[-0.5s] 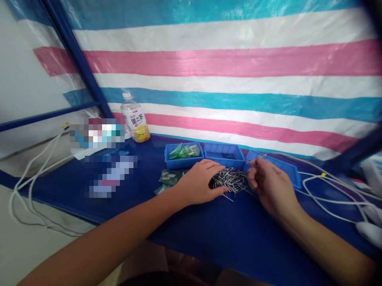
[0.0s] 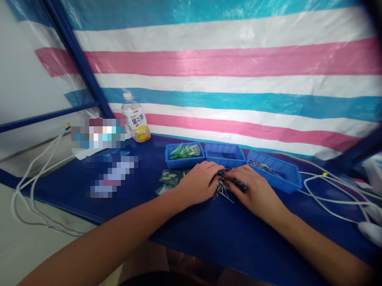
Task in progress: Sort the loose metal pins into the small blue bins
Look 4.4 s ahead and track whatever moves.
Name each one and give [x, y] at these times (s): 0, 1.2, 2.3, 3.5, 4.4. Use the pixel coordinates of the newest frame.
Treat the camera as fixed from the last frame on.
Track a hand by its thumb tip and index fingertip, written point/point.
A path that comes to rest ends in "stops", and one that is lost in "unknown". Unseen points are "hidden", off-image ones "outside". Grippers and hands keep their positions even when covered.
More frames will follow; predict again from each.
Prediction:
left hand: [217, 178]/[226, 172] [224, 178]/[231, 170] [226, 175]/[218, 160] [227, 178]/[231, 171] [224, 174]/[221, 172]
right hand: [229, 182]/[222, 180] [235, 177]/[233, 175] [235, 179]/[233, 178] [238, 176]/[237, 168] [233, 179]/[229, 175]

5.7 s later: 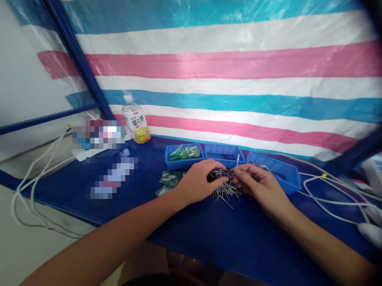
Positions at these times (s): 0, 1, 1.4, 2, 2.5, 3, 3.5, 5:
thin metal pin: hidden hidden hidden [229, 170] [228, 174] [227, 175] [227, 174] [228, 178]
left hand: [227, 180]/[227, 171] [219, 172]/[227, 170] [222, 174]/[228, 172] [223, 176]/[228, 170] [225, 176]/[230, 171] [225, 177]/[224, 167] [226, 179]/[223, 176] [225, 180]/[231, 174]
right hand: [236, 172]/[233, 175] [231, 181]/[228, 176] [230, 184]/[224, 181] [236, 177]/[233, 174] [232, 183]/[231, 181] [231, 181]/[232, 178] [236, 180]/[234, 176] [232, 182]/[226, 179]

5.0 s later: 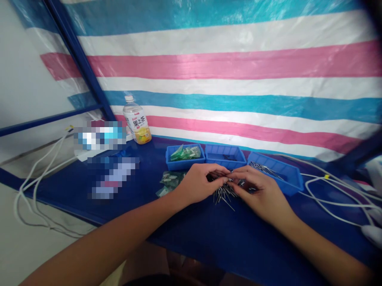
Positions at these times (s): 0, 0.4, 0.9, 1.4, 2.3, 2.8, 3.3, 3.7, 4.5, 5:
thin metal pin: [229, 179] [227, 176] [227, 175] [227, 170] hidden hidden hidden hidden hidden hidden
thin metal pin: hidden hidden hidden hidden hidden hidden hidden hidden [221, 170] [229, 177]
left hand: [226, 181]/[232, 175] [225, 179]/[219, 173] [227, 180]/[229, 173] [226, 174]/[227, 162] [211, 178]/[217, 175] [211, 178]/[217, 175] [206, 177]/[216, 173] [206, 177]/[217, 175] [216, 172]/[217, 169] [230, 181]/[226, 176]
right hand: [232, 183]/[227, 180] [233, 180]/[232, 173] [233, 178]/[233, 176] [232, 180]/[231, 186] [262, 158]/[254, 165] [258, 159]/[251, 166] [257, 159]/[250, 165] [257, 159]/[250, 166] [249, 163]/[243, 169] [232, 181]/[232, 179]

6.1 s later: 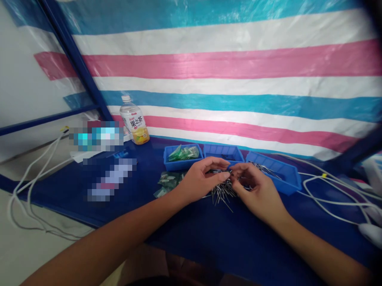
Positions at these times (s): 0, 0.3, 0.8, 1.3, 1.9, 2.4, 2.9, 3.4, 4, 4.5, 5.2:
thin metal pin: [230, 172] [229, 172] [226, 172] [224, 178] [228, 174] hidden hidden hidden hidden hidden hidden
thin metal pin: hidden hidden hidden hidden hidden hidden hidden hidden [222, 179] [226, 175] [227, 173]
left hand: [229, 176]/[230, 167] [227, 177]/[233, 172] [225, 175]/[224, 166] [223, 183]/[221, 177] [227, 178]/[224, 170] [220, 185]/[220, 173] [212, 178]/[216, 174] [207, 173]/[213, 172] [223, 172]/[225, 172] [221, 177]/[227, 172] [225, 177]/[230, 171]
right hand: [232, 178]/[231, 172] [235, 178]/[232, 175] [232, 180]/[229, 176] [229, 183]/[228, 181] [228, 182]/[227, 184] [235, 162]/[237, 164] [233, 174]/[234, 176] [233, 176]/[234, 178] [224, 185]/[225, 181] [230, 179]/[227, 177] [231, 179]/[230, 179]

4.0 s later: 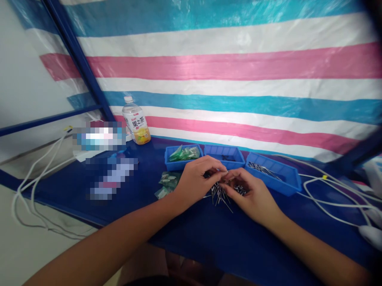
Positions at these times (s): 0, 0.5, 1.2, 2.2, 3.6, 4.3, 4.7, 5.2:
thin metal pin: [222, 179] [226, 175] [228, 173] [225, 175] [228, 177] [224, 178] [226, 175] [224, 172]
left hand: [223, 173]/[226, 172] [221, 178]/[227, 173] [225, 178]/[231, 172] [220, 178]/[224, 175] [227, 182]/[231, 173] [223, 181]/[222, 176] [224, 180]/[225, 168] [223, 176]/[224, 166]
right hand: [224, 185]/[225, 181] [230, 180]/[227, 177] stops

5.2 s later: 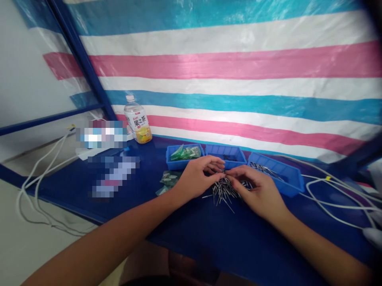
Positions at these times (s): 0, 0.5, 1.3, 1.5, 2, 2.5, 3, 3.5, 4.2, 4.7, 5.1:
thin metal pin: hidden hidden hidden [226, 170] [229, 174] [230, 172] [229, 174] [229, 177] [229, 172] [229, 178] [231, 173]
left hand: [225, 177]/[225, 166] [220, 169]/[222, 165] [221, 173]/[225, 170] [223, 176]/[227, 170] [224, 176]/[229, 174] [228, 178]/[230, 167] [226, 178]/[233, 172] [225, 178]/[231, 164] [225, 176]/[225, 167] [227, 182]/[230, 169] [227, 177]/[232, 173]
right hand: [232, 179]/[228, 177] [226, 177]/[221, 171] [230, 175]/[228, 173] [233, 175]/[228, 172] [233, 179]/[233, 176] [234, 184]/[232, 172] [234, 179]/[233, 179] [230, 183]/[231, 179] [235, 178]/[234, 176] [230, 185]/[234, 185] [238, 177]/[238, 174]

